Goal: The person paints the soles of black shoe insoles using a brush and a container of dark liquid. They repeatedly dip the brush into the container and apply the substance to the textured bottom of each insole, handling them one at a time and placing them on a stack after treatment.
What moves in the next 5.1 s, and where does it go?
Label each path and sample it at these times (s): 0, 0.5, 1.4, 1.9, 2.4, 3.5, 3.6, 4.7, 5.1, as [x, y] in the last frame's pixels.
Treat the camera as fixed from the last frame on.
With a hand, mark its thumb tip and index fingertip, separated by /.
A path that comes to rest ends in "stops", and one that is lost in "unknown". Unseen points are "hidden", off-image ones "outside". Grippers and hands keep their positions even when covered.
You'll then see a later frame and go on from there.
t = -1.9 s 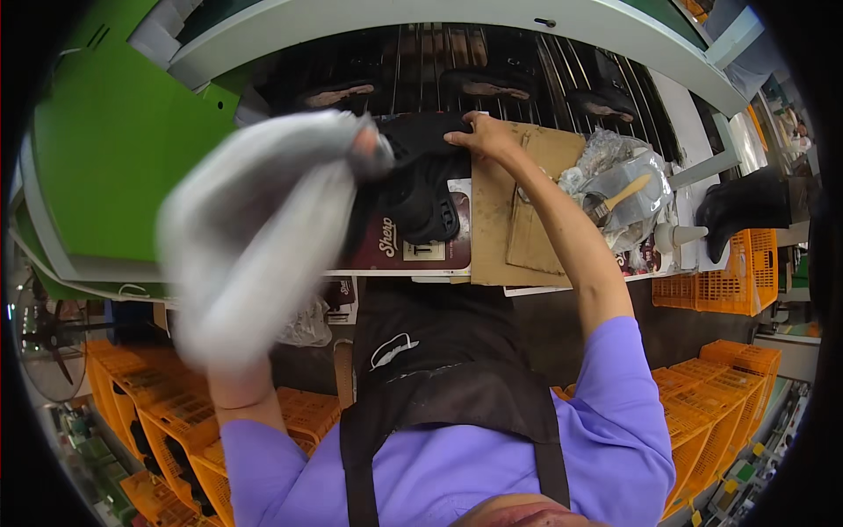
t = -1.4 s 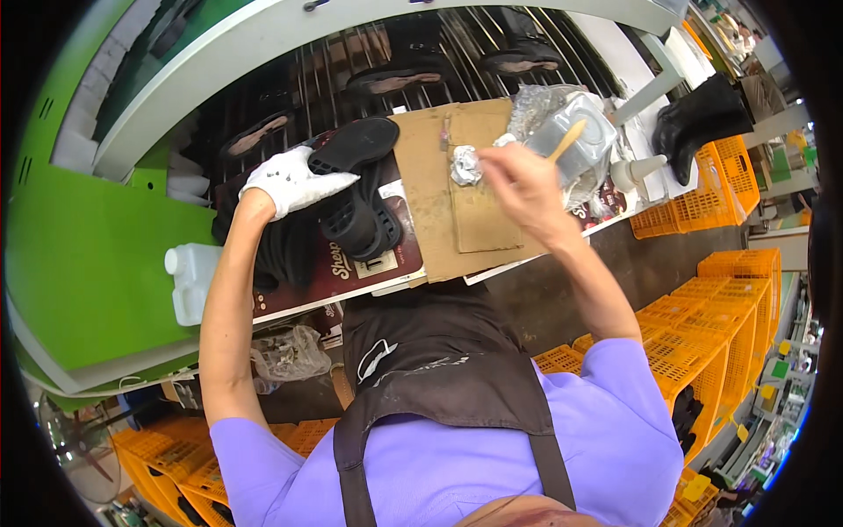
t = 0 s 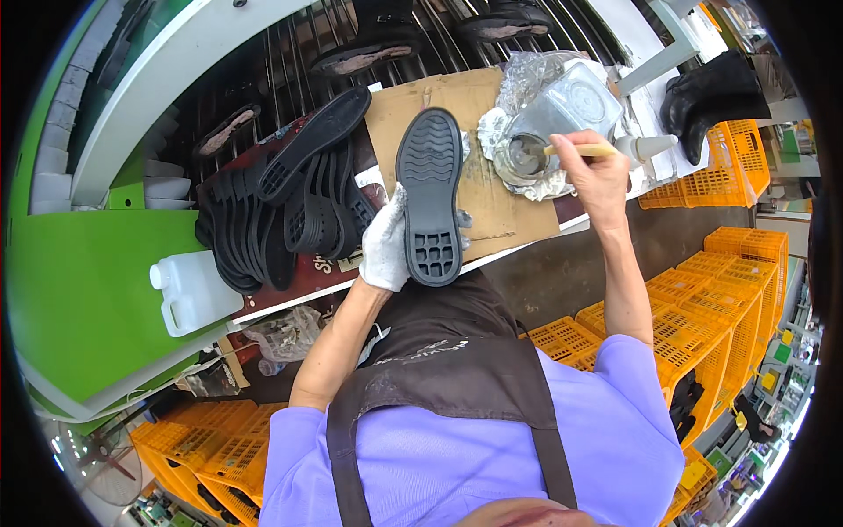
black shoe sole: [429, 195] [441, 186] [383, 188] [381, 201] [382, 210] [405, 211] [405, 213] [428, 249] [410, 247]
wooden-handled paintbrush: [566, 150] [566, 167] [520, 207] [477, 207] [439, 233] [400, 275] [399, 277] [413, 228] [418, 202]
left hand: [395, 187]/[447, 188] [416, 199]/[458, 186] [454, 203]/[415, 140] [449, 213]/[420, 152] [447, 219]/[398, 152] [385, 186]/[424, 166] [393, 199]/[432, 177] [448, 300]/[459, 259] [414, 297]/[430, 258]
right hand: [556, 141]/[557, 143] [562, 166]/[565, 167] [515, 227]/[527, 201] [463, 223]/[478, 192] [426, 247]/[438, 215] [392, 293]/[397, 270] [391, 294]/[394, 271] [426, 239]/[413, 223] [426, 210]/[412, 195]

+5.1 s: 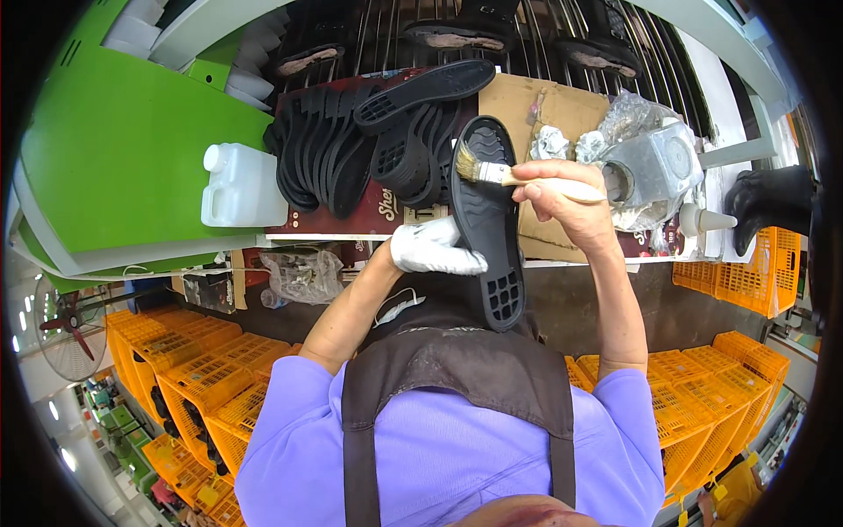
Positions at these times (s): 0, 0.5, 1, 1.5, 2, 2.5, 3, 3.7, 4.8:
black shoe sole: [489, 221] [471, 197] [453, 178] [459, 190] [479, 228] [483, 262] [460, 237] [468, 228] [460, 210]
wooden-handled paintbrush: [527, 178] [515, 195] [499, 224] [505, 238] [499, 244] [506, 250] [566, 233] [562, 205] [519, 196]
left hand: [477, 269]/[501, 239] [428, 189]/[483, 206] [410, 168]/[465, 172] [419, 161]/[472, 167] [463, 192]/[498, 211] [479, 218]/[498, 248] [449, 190]/[485, 234] [427, 183]/[485, 211] [419, 186]/[473, 206]
right hand: [529, 189]/[518, 172] [516, 202]/[505, 187] [500, 231]/[489, 215] [512, 246]/[496, 229] [522, 261]/[499, 242] [528, 265]/[509, 255] [577, 246]/[563, 236] [564, 219]/[555, 203] [523, 212]/[512, 198]

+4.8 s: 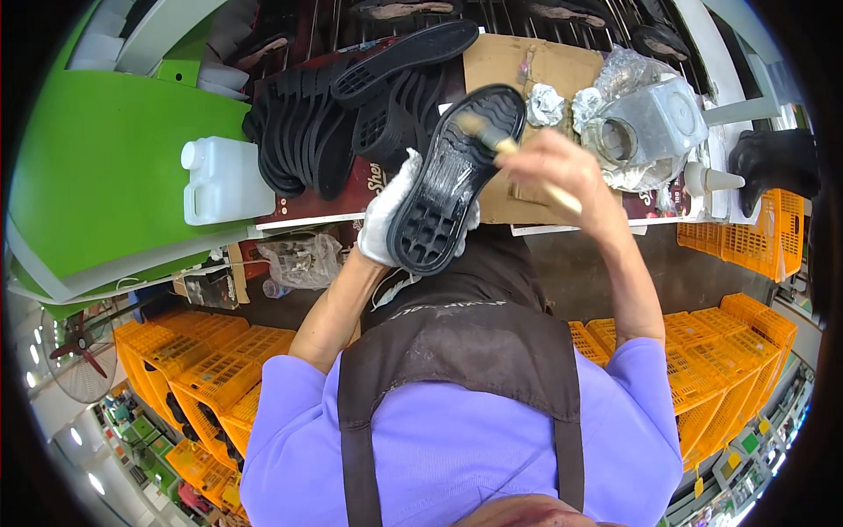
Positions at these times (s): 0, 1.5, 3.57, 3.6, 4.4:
black shoe sole: [453, 178] [443, 156] [353, 186] [355, 194] [435, 237]
wooden-handled paintbrush: [516, 158] [502, 189] [528, 182] [529, 181] [521, 229]
left hand: [406, 156]/[467, 172] [421, 164]/[442, 140] [397, 204]/[408, 122] [399, 202]/[411, 126] [423, 174]/[443, 164]
right hand: [522, 175]/[509, 161] [496, 176]/[490, 189] [509, 182]/[516, 183] [508, 179]/[516, 182] [491, 217]/[499, 237]

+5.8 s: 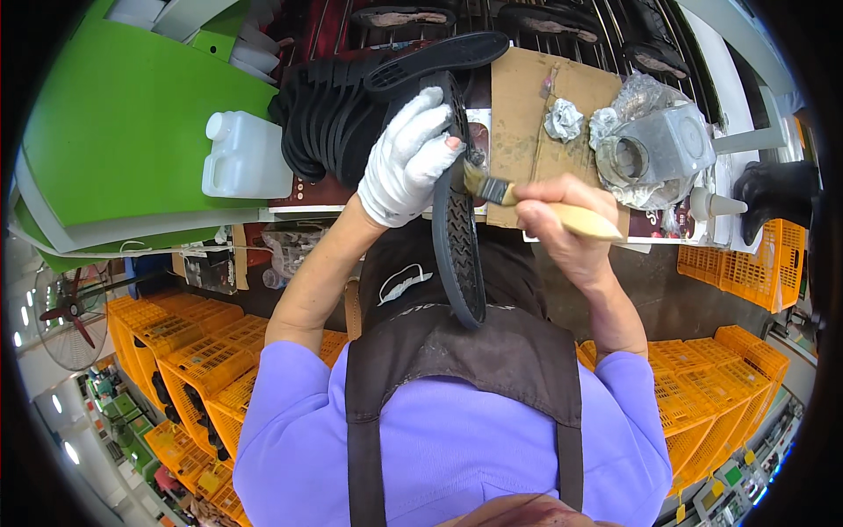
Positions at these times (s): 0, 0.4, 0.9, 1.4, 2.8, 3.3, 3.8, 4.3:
black shoe sole: [454, 200] [424, 125] [463, 162] [442, 128] hidden hidden hidden hidden
black shoe sole: [435, 59] [435, 59] [435, 59] [435, 59] [380, 13] [508, 140] [502, 145] [493, 130]
wooden-handled paintbrush: [539, 204] [587, 151] [540, 118] [624, 159] [641, 168] [657, 189] [645, 201] [667, 201]
left hand: [443, 153]/[465, 136] [375, 116]/[457, 129] [401, 131]/[481, 156] [376, 122]/[459, 125] [383, 24]/[383, 15] [464, 104]/[530, 130] [523, 188]/[529, 124] [552, 170]/[525, 96]
right hand: [519, 202]/[522, 197] [602, 158]/[583, 146] [535, 127]/[528, 111] [640, 194]/[628, 171] [633, 161]/[637, 161] [654, 178]/[651, 178] [640, 204]/[639, 192] [676, 210]/[672, 193]

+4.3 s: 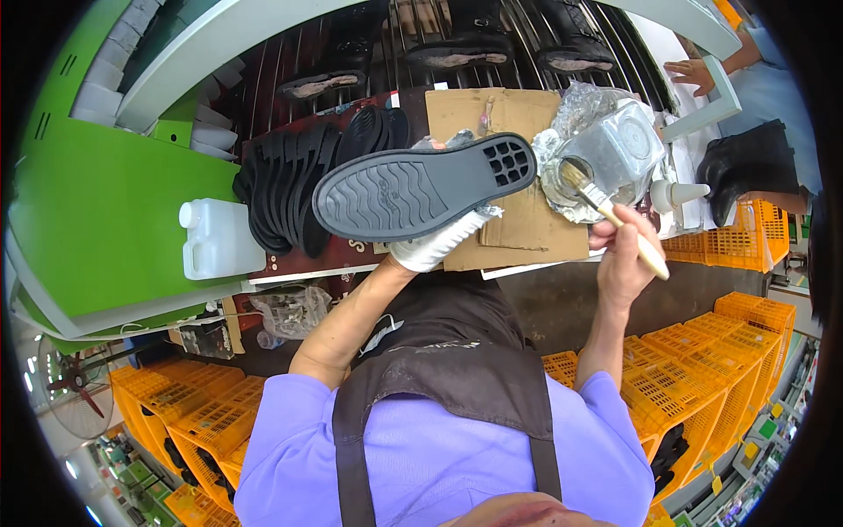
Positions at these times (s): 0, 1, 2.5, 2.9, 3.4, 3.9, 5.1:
black shoe sole: [427, 188] [433, 209] [467, 211] [476, 219] [474, 242] [467, 240] [434, 199]
wooden-handled paintbrush: [611, 215] [502, 233] [455, 259] [449, 260] [472, 229] [489, 187] [477, 241]
left hand: [488, 215]/[450, 149] [482, 224]/[460, 167] [486, 238]/[492, 202] [488, 272]/[493, 262] [490, 297]/[506, 262] [458, 301]/[476, 269] [383, 192]/[442, 196]
right hand: [621, 222]/[617, 205] [472, 261]/[501, 215] [434, 285]/[448, 242] [432, 283]/[440, 245] [468, 248]/[462, 222] [489, 193]/[478, 181] [479, 245]/[466, 231]

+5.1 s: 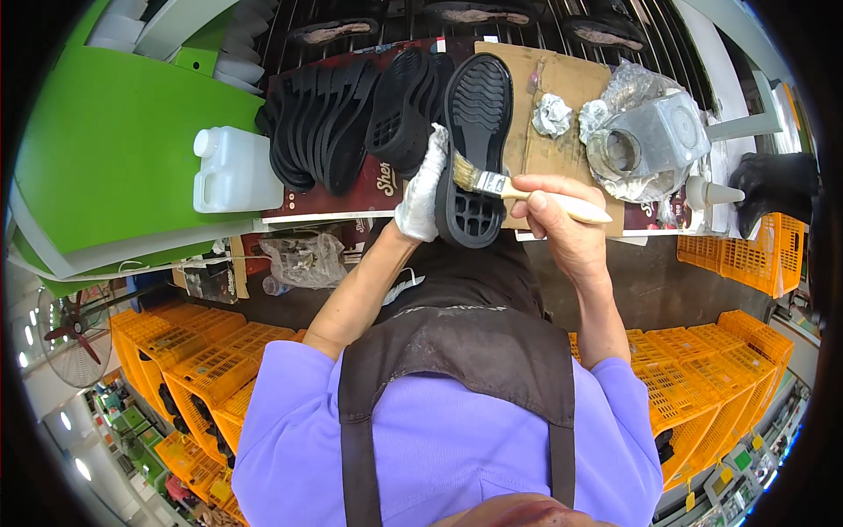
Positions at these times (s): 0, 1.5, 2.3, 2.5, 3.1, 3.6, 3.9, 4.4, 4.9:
black shoe sole: [476, 149] [488, 222] [473, 220] [474, 194] [473, 212] [482, 203] [477, 185] [461, 170] [466, 181]
wooden-handled paintbrush: [528, 194] [501, 220] [568, 211] [590, 202] [569, 177] [557, 160] [549, 176] [506, 228] [524, 181]
left hand: [425, 132]/[487, 145] [473, 198]/[501, 205] [466, 177]/[494, 215] [443, 151]/[502, 183] [441, 180]/[482, 191] [469, 210]/[479, 182] [470, 204]/[473, 158] [417, 149]/[473, 160] [428, 160]/[482, 179]
right hand: [531, 197]/[516, 181] [530, 242]/[500, 223] [581, 227]/[563, 217] [601, 233]/[588, 206] [569, 195]/[559, 179] [542, 156]/[546, 149] [533, 159]/[529, 175] [501, 252]/[493, 229] [522, 195]/[512, 179]

